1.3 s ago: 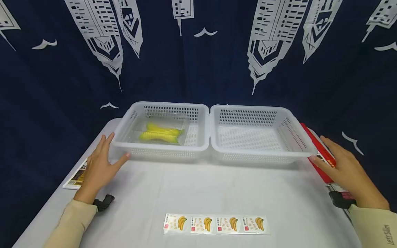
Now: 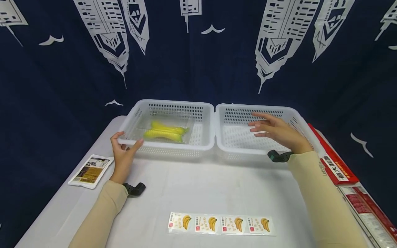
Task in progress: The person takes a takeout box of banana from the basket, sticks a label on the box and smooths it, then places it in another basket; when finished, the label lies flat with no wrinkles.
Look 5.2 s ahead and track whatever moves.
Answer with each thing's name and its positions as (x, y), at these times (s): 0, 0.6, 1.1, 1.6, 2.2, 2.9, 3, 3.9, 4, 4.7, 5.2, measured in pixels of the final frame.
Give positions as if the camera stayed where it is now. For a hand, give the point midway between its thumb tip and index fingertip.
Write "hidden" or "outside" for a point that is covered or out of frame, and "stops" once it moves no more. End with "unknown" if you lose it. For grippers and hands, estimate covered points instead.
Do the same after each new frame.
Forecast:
clear plastic takeout box of bananas: (166, 127) (166, 127) (166, 127) (166, 127) (164, 127) (165, 126) (166, 125) (184, 113) (186, 114) (201, 145) (210, 170)
right hand: (257, 120) (230, 114) (208, 113) (195, 115) (188, 117) (186, 113) (187, 112) (214, 104) (218, 106) (238, 136) (250, 162)

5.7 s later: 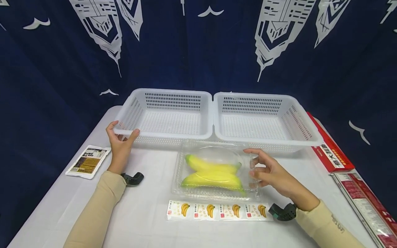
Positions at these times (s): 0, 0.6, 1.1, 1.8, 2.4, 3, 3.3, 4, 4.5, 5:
white banana sticker label: (179, 209) (179, 209) (179, 209) (179, 209) (180, 208) (194, 197) (199, 192) (203, 196) (206, 192) (207, 184)
left hand: (131, 125) (132, 124) (136, 121) (175, 200) (172, 213) (188, 201) (200, 197) (205, 194) (196, 194) (177, 200)
right hand: (251, 163) (249, 160) (256, 154) (257, 155) (246, 165) (219, 190) (209, 197) (210, 194) (215, 193) (222, 182)

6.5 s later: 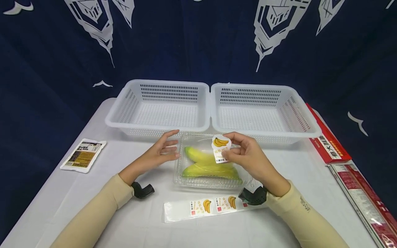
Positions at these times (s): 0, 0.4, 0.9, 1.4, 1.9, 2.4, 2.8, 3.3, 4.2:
left hand: (183, 142) (188, 144) (191, 146) stops
right hand: (225, 148) (225, 153) (222, 149) (225, 146) (227, 146) (226, 149) (224, 152) (218, 154) (257, 130)

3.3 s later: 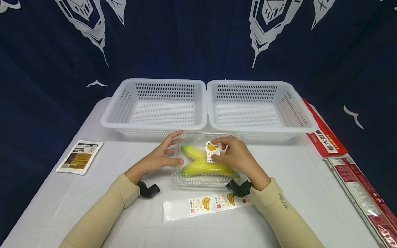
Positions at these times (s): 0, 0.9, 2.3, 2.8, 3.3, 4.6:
clear plastic takeout box of bananas: (210, 159) (211, 160) (212, 161) (213, 162) (217, 166) (234, 116)
white banana sticker label: (213, 152) (213, 152) (213, 152) (214, 154) (217, 156) (231, 105)
left hand: (188, 145) (188, 145) (189, 152) (189, 153) (190, 154) (198, 105)
right hand: (216, 151) (254, 127) (318, 124) stops

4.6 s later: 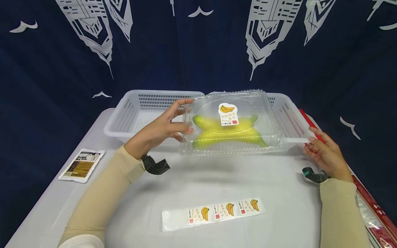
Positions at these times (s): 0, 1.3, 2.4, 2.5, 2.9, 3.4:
clear plastic takeout box of bananas: (230, 124) (248, 106) (252, 121) stops
white banana sticker label: (228, 114) (249, 98) (257, 115) (257, 114) (259, 113) (256, 115)
left hand: (197, 114) (227, 96) (239, 106) (239, 106) (240, 107) (240, 110)

